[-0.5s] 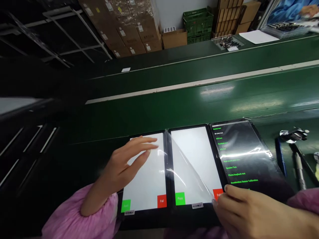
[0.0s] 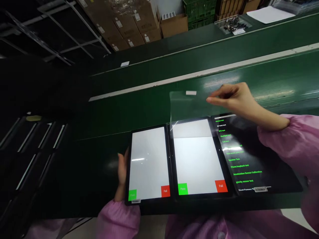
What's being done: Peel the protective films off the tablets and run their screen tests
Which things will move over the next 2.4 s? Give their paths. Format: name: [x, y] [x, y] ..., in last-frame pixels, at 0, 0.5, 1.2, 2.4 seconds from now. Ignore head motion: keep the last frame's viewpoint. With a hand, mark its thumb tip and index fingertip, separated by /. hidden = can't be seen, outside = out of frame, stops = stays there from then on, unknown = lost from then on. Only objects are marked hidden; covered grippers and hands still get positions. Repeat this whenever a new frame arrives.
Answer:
clear protective film: [190, 114] [203, 100] [197, 109] [197, 152]
clear protective film: [149, 163] [149, 163] [149, 163] [139, 147]
left hand: [120, 149]/[134, 143] [117, 145]/[134, 140] [163, 125]/[166, 127] [114, 147]/[115, 150]
right hand: [204, 99]/[208, 100] [211, 91]/[218, 91] [216, 106]/[214, 107] [191, 175]/[194, 184]

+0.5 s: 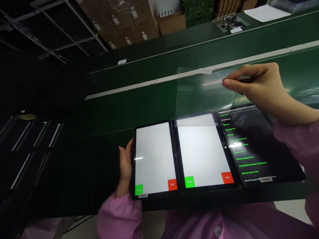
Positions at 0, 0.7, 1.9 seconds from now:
clear protective film: [204, 96] [200, 104] [202, 146]
clear protective film: [155, 158] [155, 158] [141, 142]
left hand: [118, 142]/[134, 138] [166, 121]/[168, 123] [116, 142]/[117, 145]
right hand: [217, 84]/[223, 83] [223, 98]/[220, 99] [197, 170]/[199, 179]

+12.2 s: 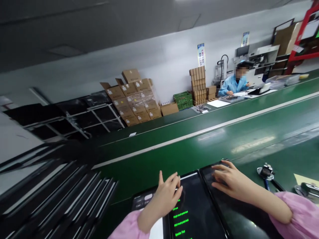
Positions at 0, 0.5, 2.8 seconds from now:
left hand: [180, 185]/[181, 188] [136, 203]/[137, 203] [161, 212]/[167, 200]
right hand: [212, 180]/[217, 184] [208, 181]/[211, 182] [241, 173]/[236, 172]

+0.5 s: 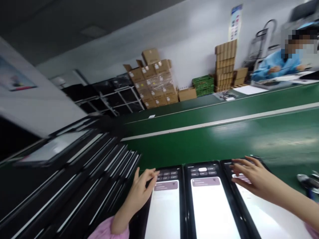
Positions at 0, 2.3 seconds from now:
left hand: [154, 179]/[155, 179] [177, 193]/[183, 184]
right hand: [228, 174]/[230, 176] [276, 176]/[265, 173]

